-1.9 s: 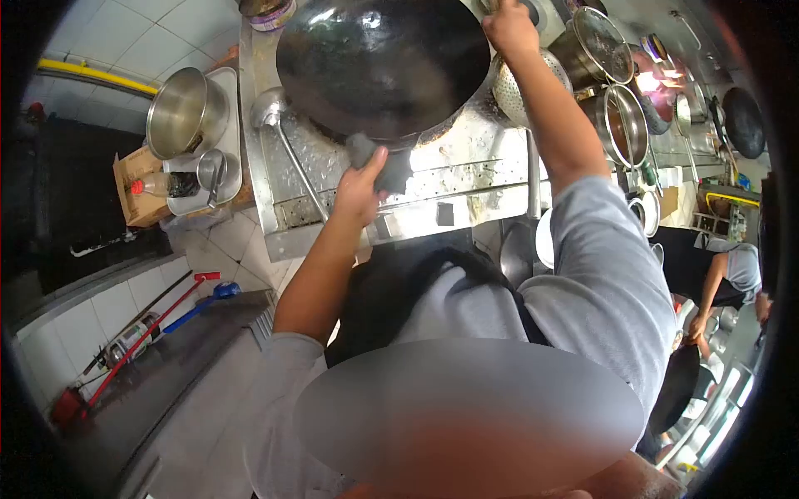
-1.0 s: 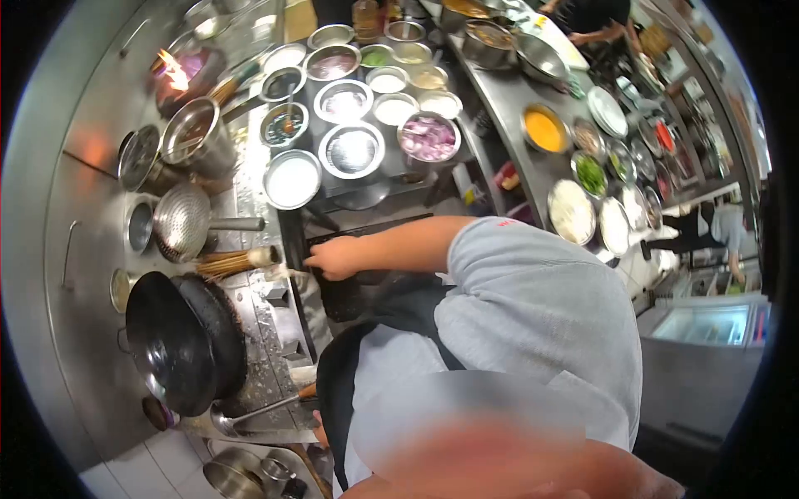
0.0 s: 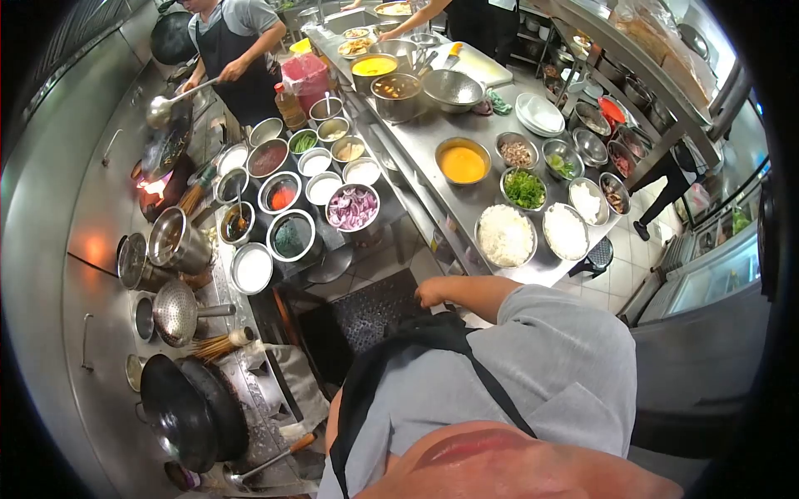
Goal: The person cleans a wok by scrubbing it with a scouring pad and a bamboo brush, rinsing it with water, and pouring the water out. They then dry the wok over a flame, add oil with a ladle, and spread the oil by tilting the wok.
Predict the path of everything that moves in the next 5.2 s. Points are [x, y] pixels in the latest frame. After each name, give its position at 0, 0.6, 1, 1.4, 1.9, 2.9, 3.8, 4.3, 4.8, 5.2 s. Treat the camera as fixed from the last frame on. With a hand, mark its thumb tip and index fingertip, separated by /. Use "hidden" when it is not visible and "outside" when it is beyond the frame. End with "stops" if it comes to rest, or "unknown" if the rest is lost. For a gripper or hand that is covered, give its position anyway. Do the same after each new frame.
left hand: [354, 377]/[348, 369] [335, 403]/[329, 393] [327, 427]/[322, 415] [320, 451]/[314, 438] [296, 428]/[292, 413] [223, 418]/[222, 419] [274, 402]/[283, 383] [295, 435]/[286, 397] [302, 432]/[294, 388] unknown
right hand: [425, 308]/[419, 300] [442, 303]/[444, 298] [428, 315]/[426, 309] [420, 330]/[417, 325] [386, 318]/[389, 314] [343, 304]/[347, 302] [409, 327]/[410, 321] [388, 315]/[392, 310] [392, 306]/[391, 299] [401, 329]/[403, 327]

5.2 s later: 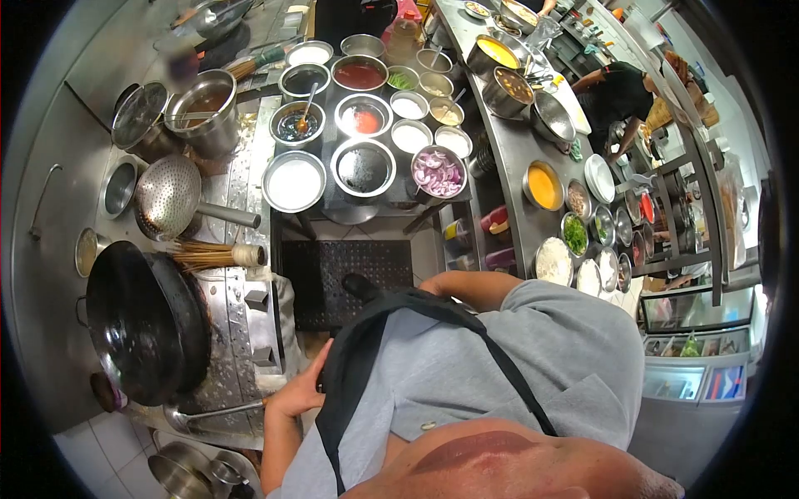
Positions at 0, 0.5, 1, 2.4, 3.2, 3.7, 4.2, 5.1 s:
bamboo wok brush: [220, 256] [220, 256] [220, 256] [220, 256] [220, 256] [213, 255] [145, 247] [105, 294]
dark grey scouring cloth: hidden hidden hidden [282, 424] [282, 424] [277, 422] [241, 398] [190, 357]
right hand: [418, 306]/[418, 304] [422, 300]/[425, 297] [415, 306]/[413, 301] [270, 238]/[271, 239] [349, 275]/[347, 274] [238, 272]/[223, 249] [173, 279]/[144, 252] [111, 305]/[100, 290]

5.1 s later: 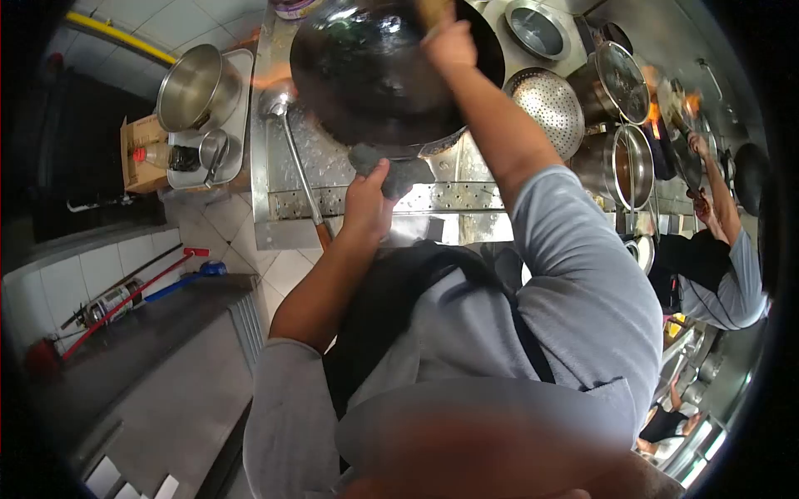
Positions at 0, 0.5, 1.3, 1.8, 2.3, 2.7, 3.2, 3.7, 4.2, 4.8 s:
bamboo wok brush: [436, 15] [522, 25] [486, 192] stops
dark grey scouring cloth: [388, 170] [313, 240] [302, 236] [313, 249] stops
long steel ladle with wooden handle: [298, 171] [298, 171] [298, 171] [298, 171] [298, 171] [298, 171] [298, 171] [298, 171] [310, 168] [324, 172]
left hand: [383, 160]/[390, 158] [302, 242]/[293, 228] [309, 250]/[302, 239] [323, 266]/[314, 247] [311, 271]/[305, 245] [400, 323]/[395, 318] [436, 392]/[438, 389] [375, 326]/[367, 322] [299, 313]/[296, 305] [314, 279]/[305, 248]
right hand: [433, 32]/[449, 16] [517, 98]/[560, 72] [437, 302]/[453, 283] [426, 365]/[428, 356] [438, 363]/[438, 358] [405, 359]/[408, 354] [412, 414]/[410, 408] [448, 376]/[450, 365] [330, 267]/[333, 242] [366, 275]/[372, 260]

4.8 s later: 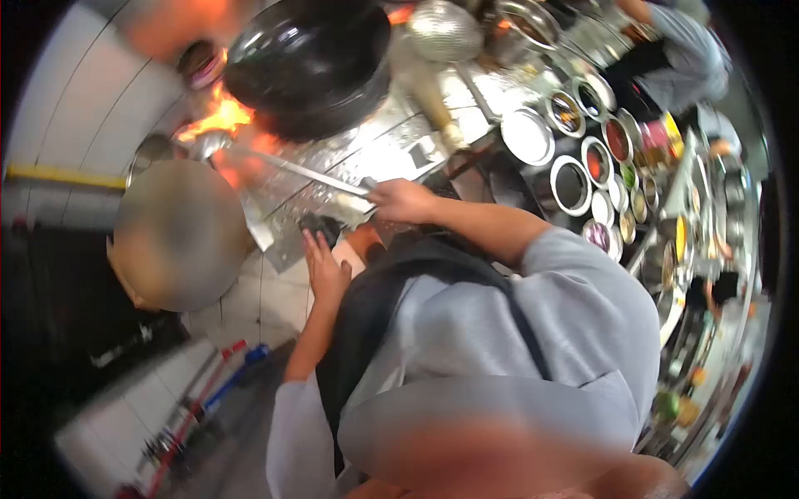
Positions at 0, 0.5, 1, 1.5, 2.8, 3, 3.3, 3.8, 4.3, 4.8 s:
long steel ladle with wooden handle: [300, 171] [452, 44] [538, 39] [542, 49] [253, 82] [376, 55] [443, 55] outside [183, 26] [218, 59]
left hand: [341, 261]/[318, 235] [365, 179]/[354, 169] [375, 93]/[372, 85] [414, 228]/[413, 218] [348, 150]/[335, 141] [429, 126]/[408, 100] [433, 202]/[435, 192] [422, 138]/[414, 114] [307, 71]/[307, 86] [357, 60]/[351, 63]
right hand: [381, 214]/[379, 202] [479, 125]/[476, 107] [547, 117]/[544, 107] [559, 110]/[553, 100] [518, 187]/[489, 170] [435, 150]/[420, 118] [467, 139]/[467, 131] [425, 138]/[421, 104] [517, 290]/[497, 283] [673, 327]/[675, 319]

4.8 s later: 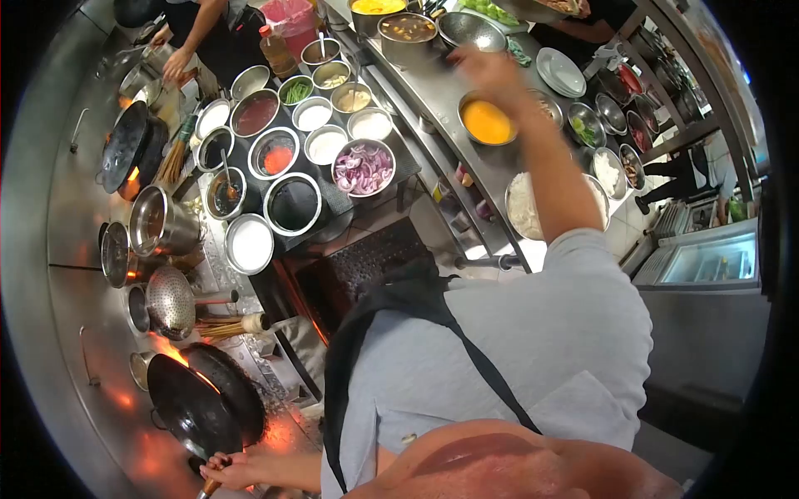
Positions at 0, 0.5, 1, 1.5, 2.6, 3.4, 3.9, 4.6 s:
long steel ladle with wooden handle: [206, 490] [198, 477] outside outside outside outside outside outside
left hand: [199, 467]/[201, 466] [183, 453]/[185, 451] [195, 455]/[198, 457] outside outside outside [217, 481]/[217, 478] [223, 471]/[230, 468]
right hand: [465, 65]/[455, 55] [532, 6]/outside [446, 63]/[427, 59] [281, 306]/[271, 316] [291, 346]/[292, 335] [407, 312]/[404, 314] [420, 296]/[417, 297] [411, 259]/[407, 260]

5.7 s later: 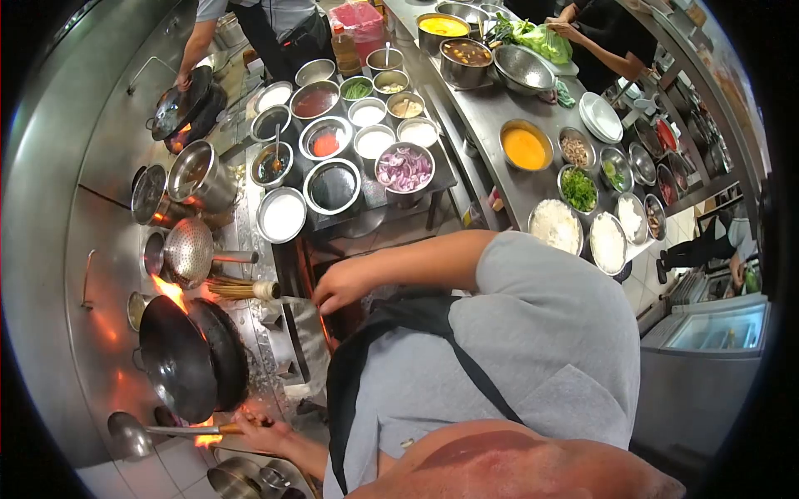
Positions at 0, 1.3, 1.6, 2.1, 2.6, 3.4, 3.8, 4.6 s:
long steel ladle with wooden handle: [182, 430] [161, 358] [168, 324] [174, 216] [190, 162] [187, 152] [189, 149] [154, 253]
left hand: [234, 413]/[243, 414] [276, 400]/[282, 382] [337, 406]/[348, 410] [362, 401]/[371, 403] [329, 389]/[339, 397] [351, 396]/[359, 402] [343, 394]/[350, 401] [210, 363]/[206, 366]
right hand: [326, 314]/[318, 305] [233, 357]/[229, 348] [223, 310]/[222, 308] [202, 240]/[202, 231] [220, 150]/[217, 146] [199, 140]/[205, 145] [201, 139]/[208, 142] [164, 226]/[171, 231]

